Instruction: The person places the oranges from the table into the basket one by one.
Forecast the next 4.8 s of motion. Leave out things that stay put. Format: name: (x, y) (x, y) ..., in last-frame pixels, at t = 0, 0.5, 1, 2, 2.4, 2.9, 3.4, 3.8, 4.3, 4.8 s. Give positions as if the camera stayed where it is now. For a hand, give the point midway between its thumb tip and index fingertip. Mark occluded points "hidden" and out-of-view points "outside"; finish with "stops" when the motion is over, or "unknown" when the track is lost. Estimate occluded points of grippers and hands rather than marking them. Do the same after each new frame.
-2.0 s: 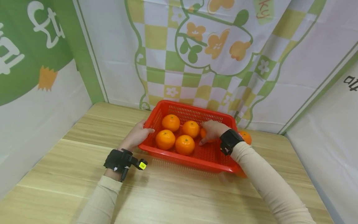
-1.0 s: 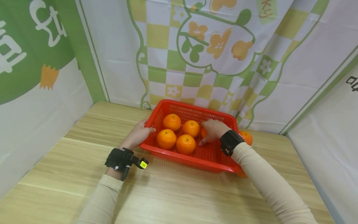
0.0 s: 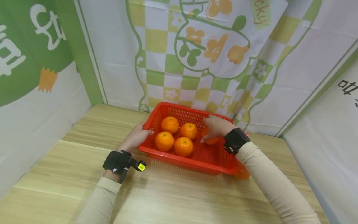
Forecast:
right hand: (196, 132) (200, 132) (203, 131) (217, 135) (226, 140) (234, 151) (234, 160) (231, 162) (227, 164) (221, 164)

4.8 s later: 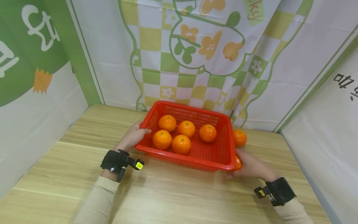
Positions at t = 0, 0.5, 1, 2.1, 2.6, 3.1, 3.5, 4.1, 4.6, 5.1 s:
orange: (235, 163) (235, 163) (237, 162) (242, 160) (244, 158) (244, 156) (246, 152) (247, 147) (244, 143) (235, 137)
right hand: (219, 161) (220, 161) (222, 161) (227, 161) (229, 160) (230, 157) (231, 153) (232, 146) (228, 142) (221, 138)

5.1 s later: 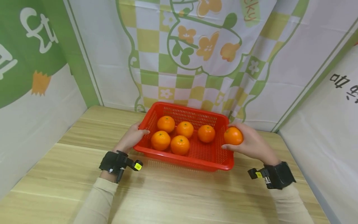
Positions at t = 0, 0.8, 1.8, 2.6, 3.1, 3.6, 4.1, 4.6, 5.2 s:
orange: (233, 137) (214, 136) (202, 135) (196, 141) (197, 143) (200, 150) (201, 151) (202, 151) (205, 151)
right hand: (219, 138) (201, 138) (190, 137) (186, 143) (187, 146) (191, 151) (192, 152) (192, 152) (193, 149)

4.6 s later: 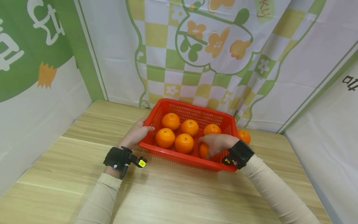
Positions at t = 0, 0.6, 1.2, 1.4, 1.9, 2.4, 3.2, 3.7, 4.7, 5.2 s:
right hand: (196, 151) (198, 148) (206, 140) (208, 138) (218, 134) (232, 124) (237, 131) (233, 134) (229, 137) (228, 137)

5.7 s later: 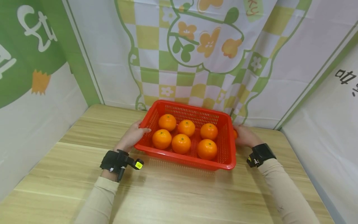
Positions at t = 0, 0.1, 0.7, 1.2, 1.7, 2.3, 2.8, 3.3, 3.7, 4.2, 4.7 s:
small orange: (234, 134) (234, 134) (234, 134) (235, 134) (236, 134) (239, 131) (242, 126) (243, 123) (237, 122) (227, 123) (219, 123)
right hand: (223, 135) (223, 135) (223, 135) (223, 135) (225, 136) (227, 133) (229, 128) (229, 124) (224, 124) (215, 124) (206, 125)

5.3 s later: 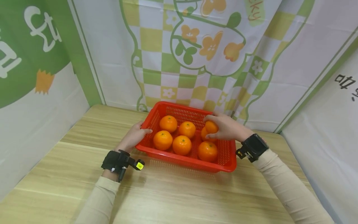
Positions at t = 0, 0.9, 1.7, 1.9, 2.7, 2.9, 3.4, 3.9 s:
small orange: (211, 127) (199, 131) (196, 137) (196, 139) stops
right hand: (199, 130) (188, 135) (185, 141) (185, 143) (183, 143) (183, 142) (183, 142) (185, 139)

